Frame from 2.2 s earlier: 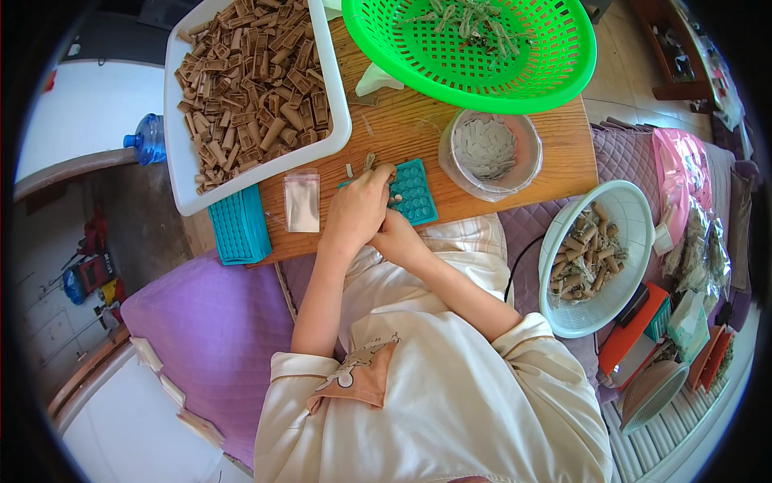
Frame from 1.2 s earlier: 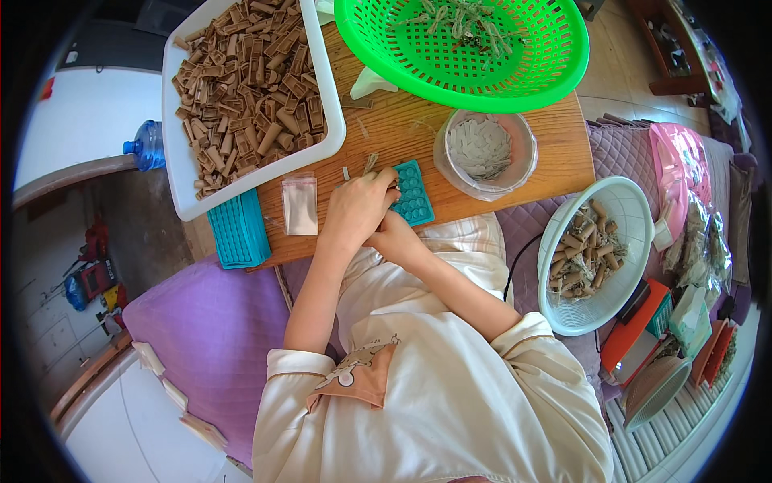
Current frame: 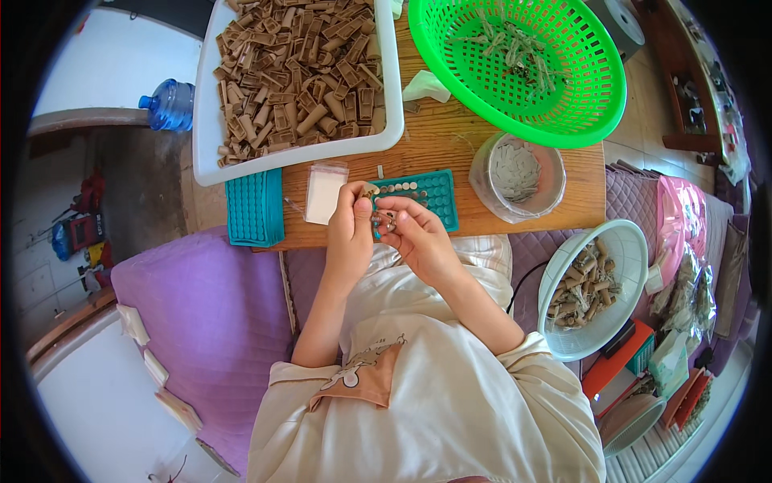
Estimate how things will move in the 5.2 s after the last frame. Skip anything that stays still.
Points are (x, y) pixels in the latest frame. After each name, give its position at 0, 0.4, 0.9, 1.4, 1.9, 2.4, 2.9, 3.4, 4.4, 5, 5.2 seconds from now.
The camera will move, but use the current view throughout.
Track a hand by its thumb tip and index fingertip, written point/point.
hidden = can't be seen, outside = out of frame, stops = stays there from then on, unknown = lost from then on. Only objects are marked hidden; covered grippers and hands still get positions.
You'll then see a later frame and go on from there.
brown plastic cork-shaped half shell: (365, 194) (359, 218) (361, 224) (365, 229) (376, 235) (384, 233) (364, 232) (353, 228) (390, 244) (390, 238) (385, 238)
LED wire light bundle with circuit board: (384, 220) (386, 214) (397, 223) (398, 224) (381, 233) (388, 236) (370, 239) (358, 233) (392, 247) hidden hidden
silver button battery: hidden hidden hidden hidden hidden hidden hidden hidden (434, 219) (398, 232) (399, 226)
left hand: (371, 199)/(373, 191) (364, 223)/(355, 205) (401, 246)/(388, 229) (375, 248)/(376, 219) (379, 250)/(374, 211) (390, 252)/(391, 212) (352, 229)/(365, 200) (332, 227)/(347, 200) (390, 245)/(392, 213) (397, 248)/(394, 221) (390, 246)/(392, 221)
right hand: (402, 208)/(383, 204) (401, 217)/(390, 202) (405, 231)/(403, 227) (408, 226)/(404, 225) (390, 241)/(387, 238) (394, 241)/(413, 232) (398, 225)/(395, 225) (380, 247)/(381, 255) (443, 214)/(435, 205) (396, 234)/(405, 224) (401, 230)/(408, 221)

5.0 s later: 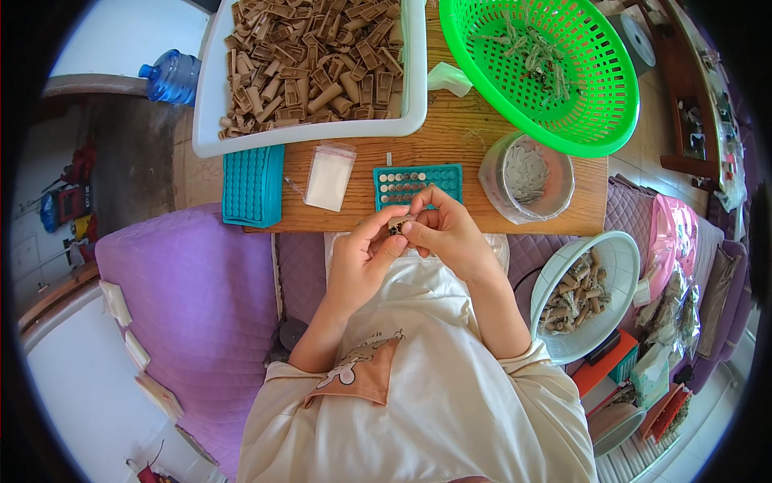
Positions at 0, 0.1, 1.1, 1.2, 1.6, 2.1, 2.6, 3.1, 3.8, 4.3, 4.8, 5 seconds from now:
brown plastic cork-shaped half shell: (397, 227) (392, 227) (391, 239) (391, 238) (393, 245) (402, 235) (373, 232) (394, 232) (402, 247) (365, 237) (373, 242) (368, 239)
left hand: (404, 238)/(402, 210) (397, 235)/(400, 210) (393, 243)/(401, 219) (393, 243)/(401, 219) (396, 252)/(404, 225) (407, 243)/(416, 220) (376, 235)/(386, 218) (397, 239)/(404, 217) (403, 258)/(408, 241) (369, 242)/(378, 226) (381, 251)/(389, 238) (376, 246)/(383, 231)
right hand: (405, 224)/(414, 215) (409, 220)/(417, 212) (438, 184)/(447, 172) (438, 185)/(446, 174) (437, 185)/(444, 177) (416, 246)/(419, 243) (440, 200)/(436, 187) (410, 236)/(418, 230) (410, 244)/(403, 232) (334, 95)/(332, 90) (316, 111)/(300, 126) (312, 122)/(304, 126)

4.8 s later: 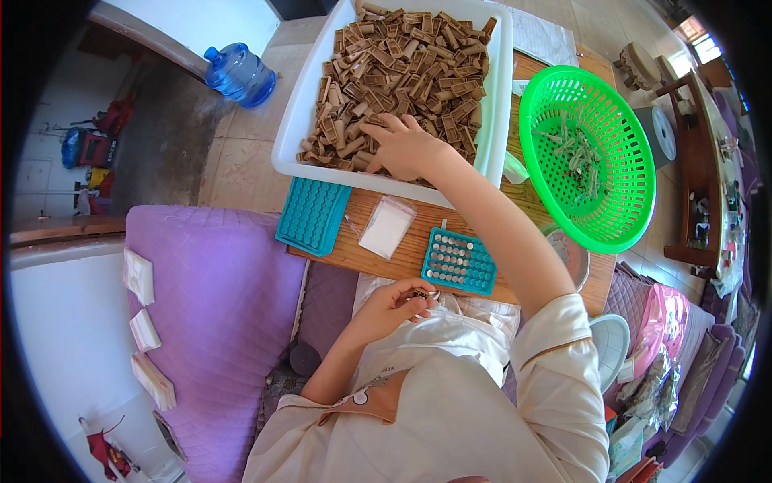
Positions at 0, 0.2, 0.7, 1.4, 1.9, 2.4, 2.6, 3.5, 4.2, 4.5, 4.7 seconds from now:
brown plastic cork-shaped half shell: (417, 293) (413, 289) (419, 292) (425, 287) (415, 285) (419, 259) (433, 268) (467, 271) (463, 290) (468, 303) (464, 291)
LED wire light bundle with circuit board: (431, 298) (428, 295) (431, 296) (422, 292) (415, 290) (423, 265) (436, 273) (447, 244) (461, 259) (468, 266) (465, 267)
brown plastic cork-shaped half shell: hidden hidden hidden (389, 102) (394, 83) (444, 251) (450, 272) (476, 274) (465, 282) (469, 296) (466, 285)
left hand: (423, 302)/(431, 293) (419, 297)/(427, 285) (423, 300)/(432, 289) (429, 295)/(436, 282) (408, 274)/(421, 263) (402, 264)/(409, 233) (429, 277)/(433, 245) (467, 281)/(470, 254) (474, 302)/(479, 282) (482, 316)/(484, 296) (476, 303)/(479, 286)
right hand: (391, 163)/(371, 172) (383, 172)/(374, 172) (400, 139)/(384, 127) (412, 113)/(412, 102) (397, 99)/(398, 83) (446, 266)/(450, 235) (449, 287)/(456, 264) (458, 288)/(472, 274) (447, 301)/(453, 288) (448, 312)/(451, 300) (450, 309)/(456, 295)

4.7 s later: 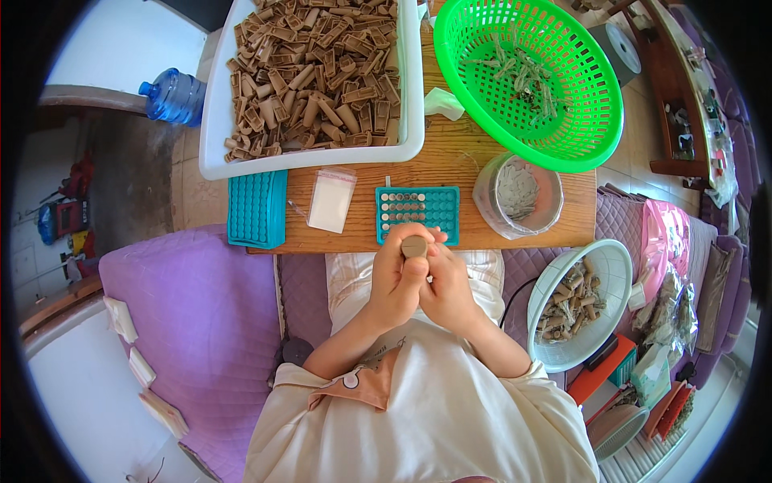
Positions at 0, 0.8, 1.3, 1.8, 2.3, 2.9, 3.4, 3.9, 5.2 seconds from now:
brown plastic cork-shaped half shell: (414, 249) (379, 241) (394, 244) (416, 255) (413, 258) (417, 258) (416, 255) (416, 251) hidden
LED wire light bundle with circuit board: (407, 222) (396, 227) (422, 273) hidden hidden hidden hidden hidden hidden
brown plastic cork-shaped half shell: (414, 242) (384, 237) (400, 242) (422, 254) (419, 256) (421, 257) (420, 254) (421, 250) hidden
small clear plastic pull tab: hidden hidden (505, 201) (426, 240) (426, 244) (426, 248) (426, 248) hidden hidden
left hand: (421, 260)/(427, 240) (372, 250)/(392, 226) (373, 233)/(405, 224) (399, 238)/(428, 229) (400, 241)/(424, 232) (406, 245)/(427, 240) (402, 244)/(426, 235) (413, 238)/(428, 229) (359, 102)/(355, 87)
right hand: (406, 271)/(410, 254) (510, 185)/(508, 181) (512, 199)/(512, 191) (440, 238)/(442, 232) unknown

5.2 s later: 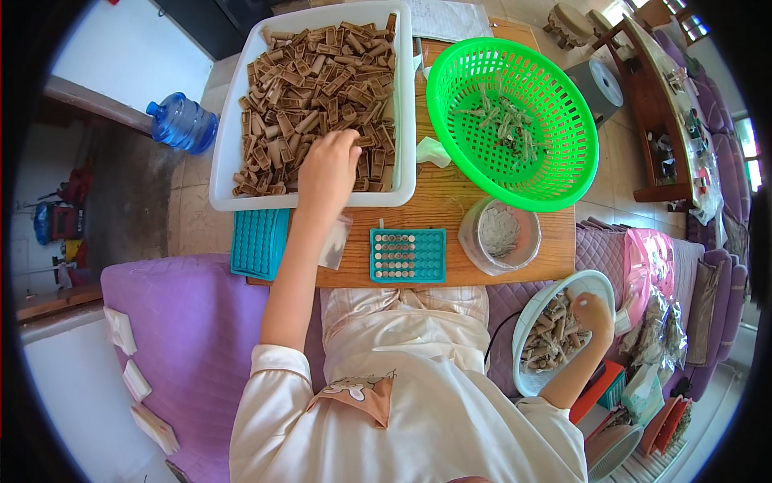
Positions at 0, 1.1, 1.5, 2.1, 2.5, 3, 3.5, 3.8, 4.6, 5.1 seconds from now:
brown plastic cork-shaped half shell: hidden (350, 119) (437, 276) (410, 283) (411, 281) (407, 281) (403, 275) (405, 270) stops
LED wire light bundle with circuit board: hidden (563, 174) (464, 269) (452, 266) (440, 282) (440, 280) (438, 282) (432, 286) (416, 278) (417, 279)
left hand: (359, 149)/(355, 135) (349, 135)/(351, 124) (456, 284)/(460, 258) (435, 291)/(431, 283) (432, 292)/(428, 286) (440, 291)/(432, 271) (390, 266)/(419, 254) (400, 274)/(422, 258) (409, 290)/(414, 254) (402, 275)/(407, 245)
right hand: (575, 301)/(576, 301) (561, 161)/(569, 180) (452, 280)/(475, 287) (444, 287)/(442, 272) (436, 289)/(437, 273) (443, 283)/(449, 270) (443, 288)/(451, 272) (437, 288)/(444, 272) (423, 286)/(427, 275) (428, 288)/(431, 269)

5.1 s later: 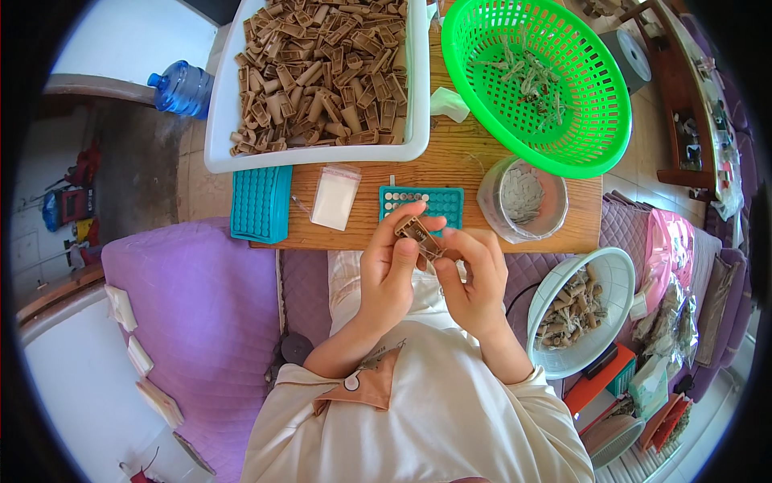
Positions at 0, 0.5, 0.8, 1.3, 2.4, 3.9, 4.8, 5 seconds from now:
brown plastic cork-shaped half shell: (417, 237) (412, 229) (400, 229) (404, 228) (378, 244) (389, 245) stops
LED wire light bundle with circuit board: (428, 248) (417, 236) (405, 234) (408, 230) (381, 248) (391, 247) hidden hidden
left hand: (411, 242)/(418, 208) (394, 223)/(416, 202) (386, 226)/(403, 201) (406, 234)/(404, 202) (378, 249)/(379, 212) (392, 251)/(398, 226) (400, 253)/(402, 230) (392, 246)/(400, 228)
right hand: (440, 258)/(445, 237) (441, 251)/(445, 215) (428, 249)/(424, 206) (418, 232)/(413, 198) (426, 212)/(427, 201) (423, 228)/(425, 212) (399, 241)/(413, 227) (402, 233)/(412, 221)

